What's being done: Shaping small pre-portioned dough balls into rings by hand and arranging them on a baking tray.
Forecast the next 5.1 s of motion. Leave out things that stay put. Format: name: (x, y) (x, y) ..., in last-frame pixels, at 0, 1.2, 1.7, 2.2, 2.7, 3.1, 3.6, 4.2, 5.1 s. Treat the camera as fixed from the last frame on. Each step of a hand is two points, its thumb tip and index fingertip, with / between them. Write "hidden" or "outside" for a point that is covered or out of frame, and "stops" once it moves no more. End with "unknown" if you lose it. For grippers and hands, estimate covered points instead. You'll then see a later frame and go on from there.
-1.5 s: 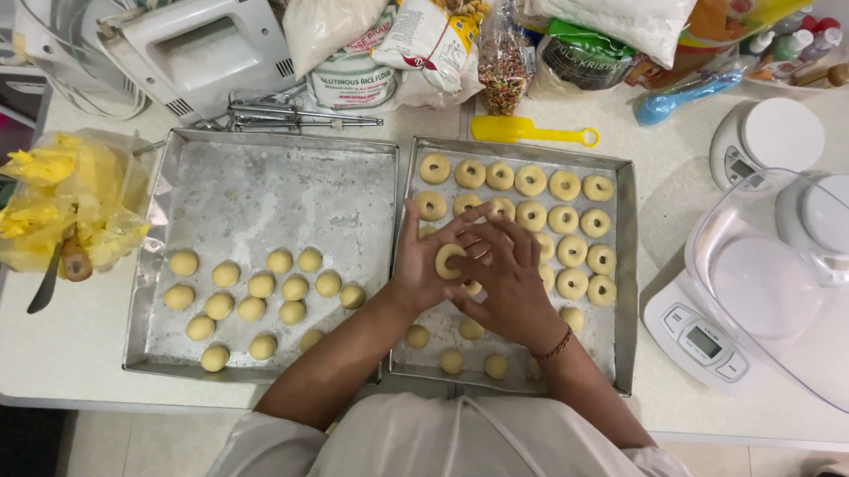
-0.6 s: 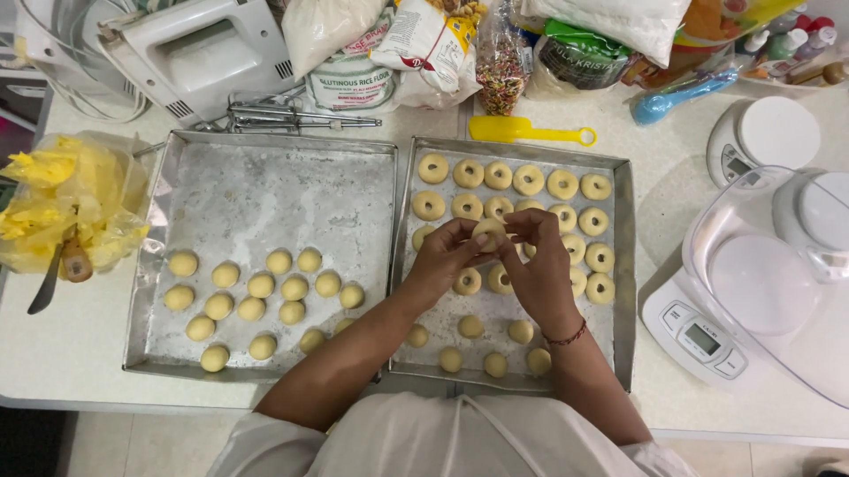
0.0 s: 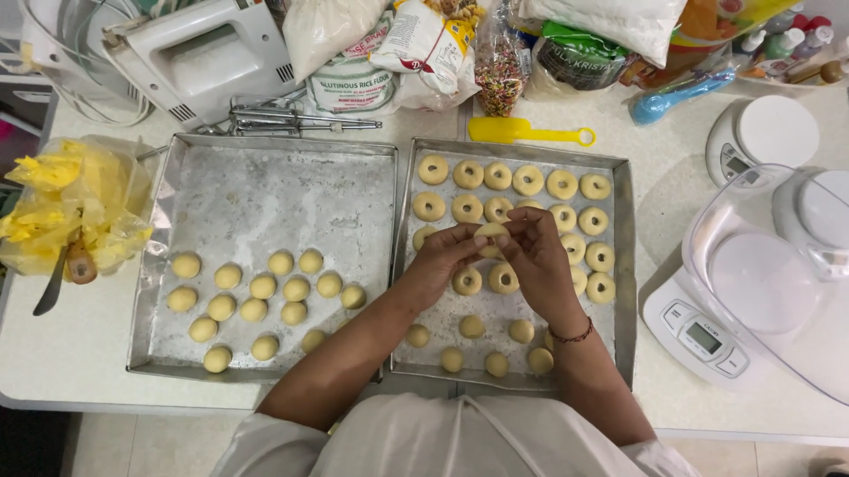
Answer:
pale dough ring: (491, 238) (369, 173) stops
small pale dough piece: (186, 265) (186, 265) (186, 265) (188, 262) (190, 259) (195, 265) (444, 241) (467, 256) (450, 247)
left hand: (490, 237)/(498, 233) (374, 178)/(366, 164) (359, 167)/(365, 153) (163, 262)/(181, 215) (179, 268)/(187, 255) (195, 271)/(188, 266) (455, 257)/(450, 227) (439, 188)/(505, 203) (394, 188)/(483, 172)
right hand: (503, 238)/(513, 219) (496, 245)/(501, 221) (494, 244)/(490, 233) (486, 247)/(486, 239) (487, 247)/(484, 241) (489, 250)/(484, 241) (464, 275)/(461, 232) (457, 270)/(469, 236) (440, 307)/(450, 230)

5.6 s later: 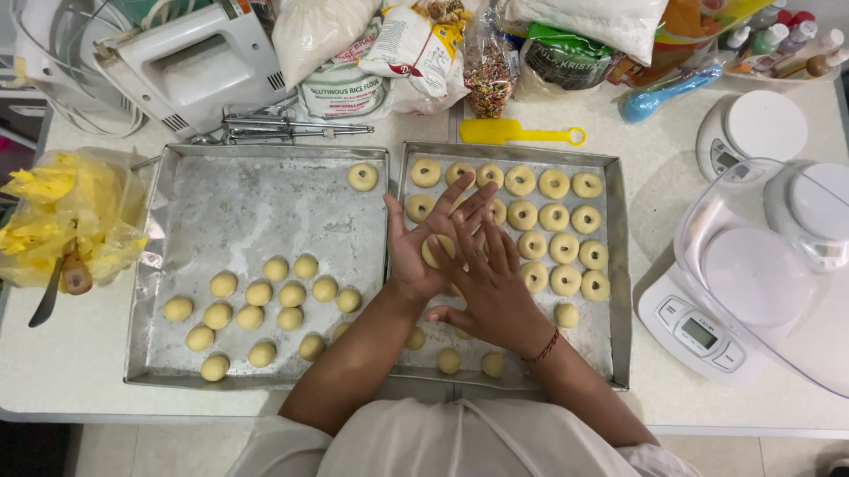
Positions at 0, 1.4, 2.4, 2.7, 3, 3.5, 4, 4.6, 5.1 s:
small pale dough piece: (438, 250) (436, 252) (434, 248) (436, 251) (436, 255) (453, 258) (440, 259) (452, 260) (458, 252)
left hand: (379, 198)/(470, 174) (384, 198)/(463, 177) (371, 197)/(455, 168) (372, 196)/(461, 168) (376, 200)/(463, 173) (386, 201)/(465, 175) (375, 200)/(457, 172) (401, 197)/(483, 190) (409, 196)/(483, 198)
right hand: (424, 325)/(429, 245) (427, 312)/(436, 237) (434, 304)/(435, 254) (432, 304)/(438, 255) (427, 310)/(435, 261) (438, 295)/(456, 260) (426, 302)/(439, 266) (446, 280)/(453, 262) (453, 269)/(461, 253)

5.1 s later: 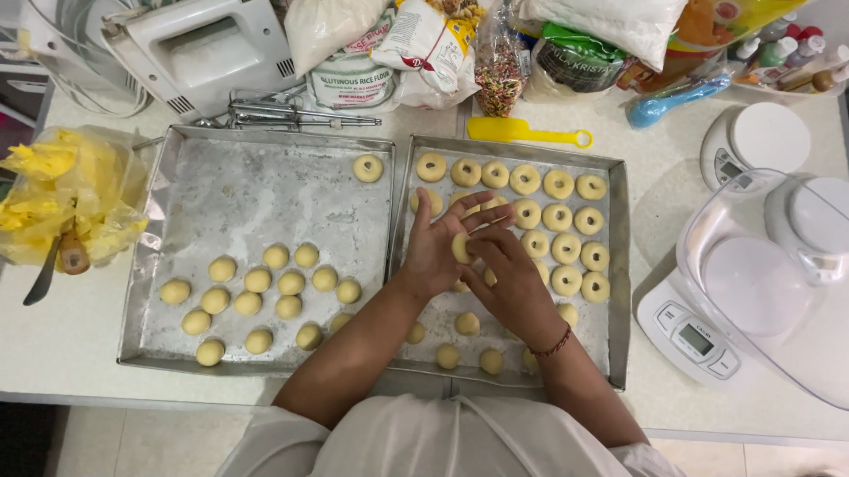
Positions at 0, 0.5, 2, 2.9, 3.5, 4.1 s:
small pale dough piece: (463, 248) (454, 258) (460, 254) (466, 243) (495, 228) (320, 163)
left hand: (416, 190)/(490, 195) (412, 187)/(495, 190) (426, 189)/(503, 197) (436, 190)/(490, 188) (499, 231)/(498, 226) (328, 173)/(315, 163)
right hand: (458, 265)/(466, 249) (471, 257)/(478, 238) (468, 256)/(464, 254) (468, 258)/(478, 252) (523, 230)/(506, 228) (518, 234)/(512, 218)

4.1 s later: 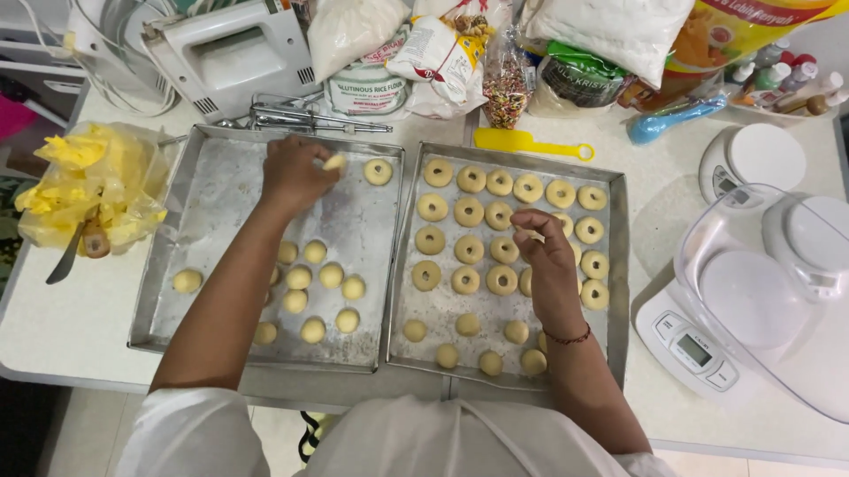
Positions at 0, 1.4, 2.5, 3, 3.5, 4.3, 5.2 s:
small pale dough piece: (285, 252) (284, 252) (368, 224) (500, 241) (455, 246) (445, 243) (443, 246)
left hand: (339, 174)/(327, 164) (281, 270)/(286, 246) (377, 245)/(361, 209) (483, 242)/(483, 211) (426, 187)/(497, 190) (402, 190)/(482, 180) (401, 192)/(480, 178)
right hand: (519, 233)/(514, 218) (506, 234)/(499, 227) (473, 253)/(473, 235) (492, 250)/(508, 223) (455, 269)/(462, 224) (440, 313)/(458, 224) (426, 326)/(447, 229)

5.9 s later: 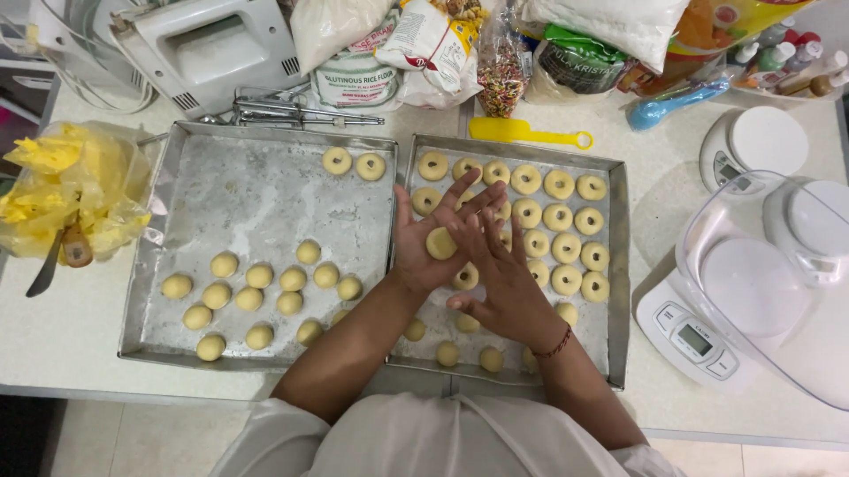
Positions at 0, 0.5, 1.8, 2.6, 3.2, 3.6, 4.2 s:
right hand: (442, 308)/(456, 224) (438, 316)/(452, 227) (434, 327)/(443, 233) (461, 287)/(473, 210) (425, 332)/(437, 239) (429, 333)/(446, 234) (435, 315)/(455, 226)

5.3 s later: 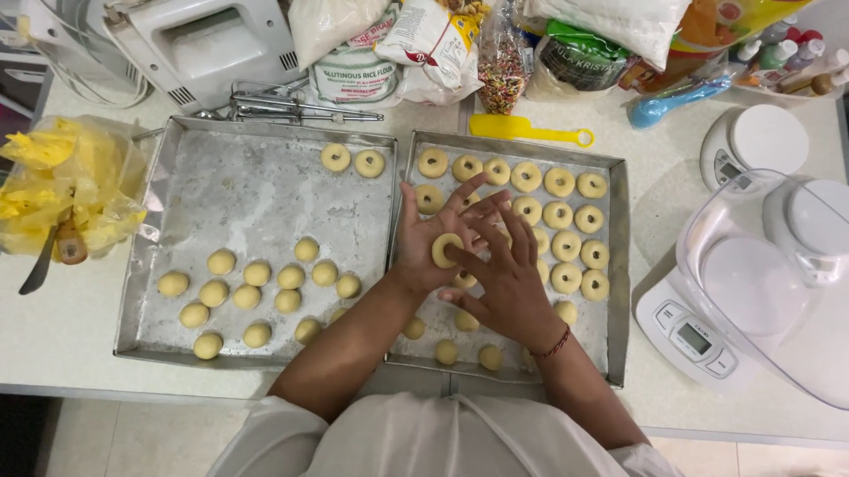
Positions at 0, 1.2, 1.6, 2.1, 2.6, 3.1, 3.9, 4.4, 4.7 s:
small pale dough piece: (448, 250) (458, 252) (465, 257) (465, 248) (459, 242) (458, 238) (461, 241) stops
left hand: (395, 183)/(486, 174) (409, 187)/(488, 184) (420, 178)/(509, 188) (421, 182)/(496, 188) (417, 177)/(503, 180) (419, 179)/(504, 187) (455, 185)/(514, 194) (456, 186)/(518, 200) (442, 183)/(503, 188)
right hand: (433, 298)/(447, 254) (444, 274)/(461, 255) (447, 269)/(471, 257) (462, 267)/(470, 246) (485, 243)/(497, 242) (456, 254)/(466, 242) (449, 261)/(465, 246) (456, 260)/(471, 252) (476, 246)/(481, 223)

